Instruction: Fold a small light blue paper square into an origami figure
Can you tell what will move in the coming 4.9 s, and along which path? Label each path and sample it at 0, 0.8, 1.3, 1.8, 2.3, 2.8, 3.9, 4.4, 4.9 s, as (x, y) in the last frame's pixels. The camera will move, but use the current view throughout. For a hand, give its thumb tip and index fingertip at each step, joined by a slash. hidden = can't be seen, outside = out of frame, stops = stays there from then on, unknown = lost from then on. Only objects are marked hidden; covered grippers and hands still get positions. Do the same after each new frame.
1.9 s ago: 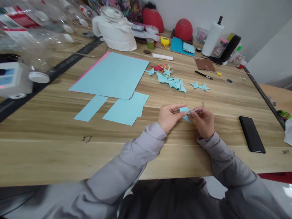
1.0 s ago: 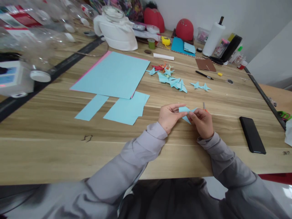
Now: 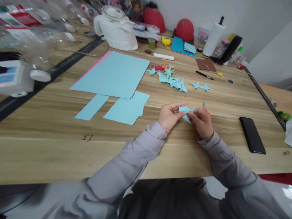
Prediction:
light blue folded origami paper: (187, 112) (186, 112) (186, 112) (185, 113) (185, 110) (190, 109) (195, 113) (191, 115) (190, 116)
left hand: (189, 113)/(187, 105) (190, 113)/(185, 105) (191, 113)/(186, 105) (190, 112)/(186, 104) (189, 113)/(185, 101) (189, 111)/(186, 105) (192, 115)/(192, 113) (190, 110)/(185, 111) (191, 110)/(185, 111)
right hand: (189, 112)/(191, 118) (188, 113)/(190, 119) (188, 112)/(191, 118) (189, 112)/(190, 119) (188, 113)/(189, 116) (191, 111)/(192, 114) (192, 111)/(193, 112) (189, 114)/(193, 113) (186, 116)/(190, 115)

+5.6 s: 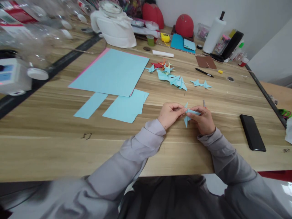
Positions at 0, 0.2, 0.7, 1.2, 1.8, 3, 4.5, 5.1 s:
right hand: (186, 114)/(189, 112) (186, 114)/(189, 113) (184, 114)/(185, 117) (184, 115)/(187, 118) (183, 115)/(187, 118) (183, 115)/(184, 118) (184, 117)/(189, 112) (188, 115)/(190, 109)

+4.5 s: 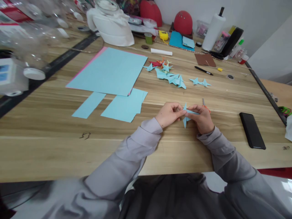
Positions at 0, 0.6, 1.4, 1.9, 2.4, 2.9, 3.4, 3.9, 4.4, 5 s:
light blue folded origami paper: (187, 114) (190, 113) (188, 116) (187, 103) (188, 104) (186, 107) (187, 104) (186, 103) (187, 103) (188, 105)
left hand: (189, 112)/(183, 114) (190, 112)/(186, 114) (191, 106)/(185, 112) (188, 105)/(179, 106) (190, 109)/(181, 106) (191, 113)/(184, 109) (190, 111)/(185, 109) (183, 105)/(182, 103) (189, 109)/(185, 103) (188, 111)/(183, 97)
right hand: (183, 115)/(188, 110) (188, 114)/(189, 107) (184, 115)/(187, 107) (187, 110)/(189, 102) (187, 110)/(191, 105) (184, 113)/(188, 107) (186, 110)/(191, 105) (192, 106)/(190, 103) (189, 108)/(191, 104) (187, 108)/(194, 106)

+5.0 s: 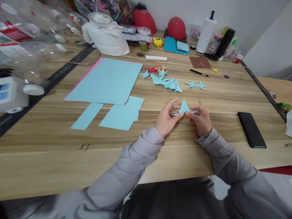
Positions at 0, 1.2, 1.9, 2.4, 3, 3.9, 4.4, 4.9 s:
left hand: (185, 115)/(179, 100) (184, 115)/(181, 109) (184, 115)/(182, 110) (182, 112)/(182, 110) (183, 116)/(186, 111) (185, 113)/(186, 111) (185, 114)/(183, 106) (185, 113)/(181, 110)
right hand: (184, 112)/(191, 109) (186, 111)/(186, 111) (185, 112)/(185, 113) (182, 115)/(183, 111) (183, 115)/(186, 113) (186, 112)/(185, 113) (183, 115)/(187, 113) (183, 113)/(185, 114)

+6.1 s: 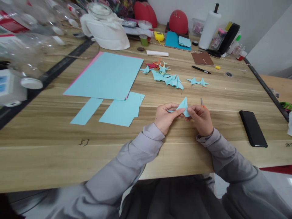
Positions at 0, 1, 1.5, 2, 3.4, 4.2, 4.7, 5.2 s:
left hand: (188, 110)/(183, 109) (187, 111)/(182, 111) (185, 107)/(180, 108) (183, 106)/(182, 101) (186, 111)/(184, 110) (188, 112)/(183, 106) (188, 113)/(183, 107) (184, 109)/(183, 107)
right hand: (186, 109)/(186, 114) (181, 115)/(184, 114) (188, 109)/(185, 115) (187, 108)/(189, 111) (186, 109)/(186, 110) (190, 107)/(188, 112) (188, 107)/(187, 113) (185, 110)/(187, 110)

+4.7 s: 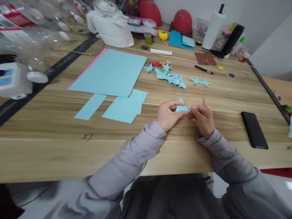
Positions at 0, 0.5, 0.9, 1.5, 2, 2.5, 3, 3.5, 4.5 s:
light blue folded origami paper: (183, 107) (183, 105) (184, 107) (186, 109) (185, 106) (186, 107) (185, 107) (185, 107) (189, 106)
right hand: (191, 106)/(189, 113) (188, 109)/(190, 109) (184, 114)/(188, 108) (185, 115)/(188, 107) (185, 113)/(190, 106) (187, 112)/(193, 107) (188, 111)/(190, 106) (192, 105)/(190, 109) (188, 109)/(190, 111)

